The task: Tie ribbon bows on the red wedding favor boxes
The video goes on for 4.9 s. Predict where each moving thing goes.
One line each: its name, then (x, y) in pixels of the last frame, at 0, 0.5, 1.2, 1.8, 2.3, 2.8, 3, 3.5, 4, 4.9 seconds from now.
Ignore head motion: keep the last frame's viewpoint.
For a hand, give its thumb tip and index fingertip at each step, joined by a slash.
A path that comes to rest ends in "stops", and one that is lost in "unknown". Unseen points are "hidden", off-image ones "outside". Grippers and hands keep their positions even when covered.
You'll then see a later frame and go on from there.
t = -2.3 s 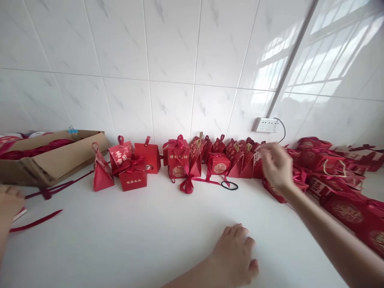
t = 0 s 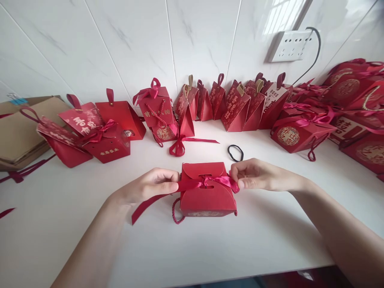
red favor box with cord handles: (206, 192) (207, 193) (207, 193) (208, 193) (207, 193) (209, 199) (208, 209) hidden hidden (193, 223)
red satin ribbon: (206, 182) (207, 182) (206, 182) (206, 183) (205, 184) (204, 185) (202, 184) (213, 116) (216, 109) (184, 119)
left hand: (181, 183)/(171, 195) (184, 191)/(176, 197) (184, 192)/(183, 197) (184, 191)/(184, 197) (182, 194)/(175, 197) unknown
right hand: (235, 186)/(239, 187) (244, 192)/(256, 195) (241, 194)/(257, 198) (241, 195)/(257, 198) (246, 195)/(265, 200) (315, 169)/(312, 183) (313, 134)/(299, 156) unknown

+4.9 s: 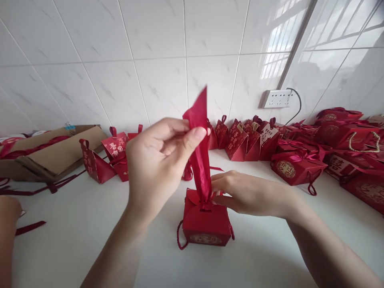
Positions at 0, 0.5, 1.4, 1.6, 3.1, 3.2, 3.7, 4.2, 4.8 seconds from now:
red favor box with cord handles: (206, 220) (173, 230) (186, 222) (188, 229) (214, 216) (214, 217) (222, 219) stops
red satin ribbon: (200, 156) (176, 149) (159, 197) (181, 200) (201, 195) (202, 191) (210, 189) stops
left hand: (202, 128)/(199, 135) (174, 110)/(180, 122) (170, 144)/(175, 152) (179, 198)/(179, 204) (204, 189)/(204, 192) (209, 193)/(207, 194) (217, 198)/(212, 201) (216, 197)/(213, 196) (213, 195)/(217, 196)
right hand: (217, 197)/(216, 208) (188, 215)/(186, 218) (190, 209)/(191, 215) (191, 207)/(195, 215) (218, 198)/(215, 199) (219, 198)/(216, 201) (225, 201)/(220, 204) (225, 196)/(222, 202) (224, 197)/(218, 198)

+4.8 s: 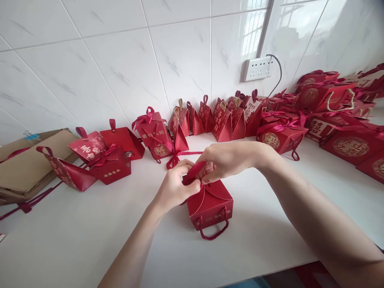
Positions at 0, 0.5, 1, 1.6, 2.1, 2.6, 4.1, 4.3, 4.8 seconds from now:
red favor box with cord handles: (209, 204) (209, 203) (209, 204) (211, 202) (210, 204) (209, 203) (202, 203) stops
left hand: (198, 181)/(202, 181) (197, 181)/(200, 181) (196, 180)/(196, 181) (198, 181)/(196, 186) (192, 175)/(194, 181) (193, 174)/(194, 179) (188, 171)/(192, 173) stops
right hand: (208, 182)/(202, 183) (210, 182)/(207, 186) (211, 181)/(212, 183) (213, 183)/(216, 183) (213, 181)/(214, 180) (206, 184)/(213, 183) (215, 185)/(213, 186) (217, 192)/(221, 186) (202, 174)/(212, 177)

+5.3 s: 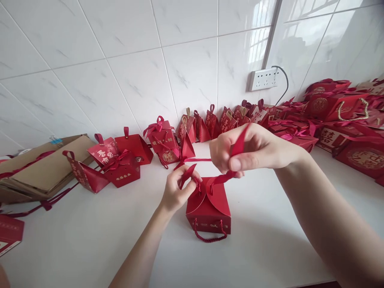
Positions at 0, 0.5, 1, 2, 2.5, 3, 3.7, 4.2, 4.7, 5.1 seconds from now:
red favor box with cord handles: (208, 208) (204, 214) (210, 209) (205, 213) (193, 204) (192, 227) (190, 215) (197, 216) hidden hidden
red satin ribbon: (219, 178) (218, 168) (217, 161) (220, 155) (200, 152) (225, 158) (213, 175) (210, 131) hidden (194, 145)
left hand: (196, 180)/(198, 181) (182, 169)/(181, 185) (185, 205)/(183, 208) (159, 132)/(157, 154) (165, 110)/(176, 120) (126, 86)/(134, 104) (184, 109)/(197, 136) (217, 134)/(211, 139) unknown
right hand: (228, 170)/(235, 172) (225, 148)/(224, 149) (224, 122)/(227, 127) (224, 109)/(226, 123) (192, 117)/(202, 132) (255, 88)/(244, 120) (214, 134)/(217, 151) (196, 159)/(215, 160) (241, 119)/(241, 144) (186, 177)/(199, 165)

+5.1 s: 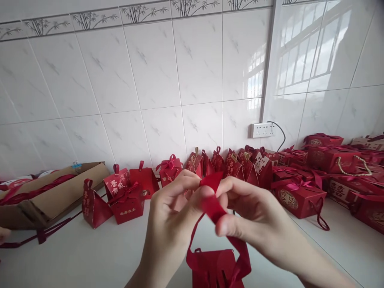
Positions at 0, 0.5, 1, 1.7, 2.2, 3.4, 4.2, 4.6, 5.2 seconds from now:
red favor box with cord handles: (216, 270) (219, 272) (222, 273) (216, 267) (210, 254) (217, 264) (222, 273) (225, 266) outside
red satin ribbon: (213, 200) (225, 180) (228, 185) (213, 188) (204, 186) (205, 187) (222, 233) (225, 240) (227, 263)
left hand: (214, 183)/(212, 202) (214, 181)/(220, 179) (238, 200)/(224, 201) (207, 174)/(208, 187) (201, 174)/(198, 186) (201, 176)/(205, 186) (179, 215)/(179, 222) (174, 243)/(171, 231) (214, 272)/outside
right hand: (208, 225)/(215, 215) (214, 187)/(226, 197) (214, 185)/(224, 192) (219, 183)/(230, 194) (205, 213)/(201, 203) (206, 189)/(203, 186) (300, 218)/(305, 215) (306, 270)/(310, 251) (243, 259)/(261, 274)

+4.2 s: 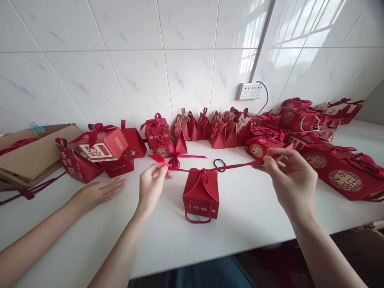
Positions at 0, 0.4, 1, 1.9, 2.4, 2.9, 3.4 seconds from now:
red favor box with cord handles: (202, 194) (203, 193) (210, 204) (211, 198) stops
red satin ribbon: (203, 172) (205, 179) (206, 189) (208, 190) (209, 190) (207, 188) (199, 188)
left hand: (166, 164)/(166, 169) (163, 184)/(160, 177) (196, 193)/(186, 206) (190, 198)/(186, 218) (190, 200)/(186, 219) (195, 192)/(187, 196) (194, 190)/(195, 191)
right hand: (262, 154)/(266, 152) (257, 186)/(261, 178) (218, 183)/(228, 192) (227, 188)/(233, 191) (230, 188)/(233, 193) (217, 179)/(218, 186) (207, 180)/(204, 183)

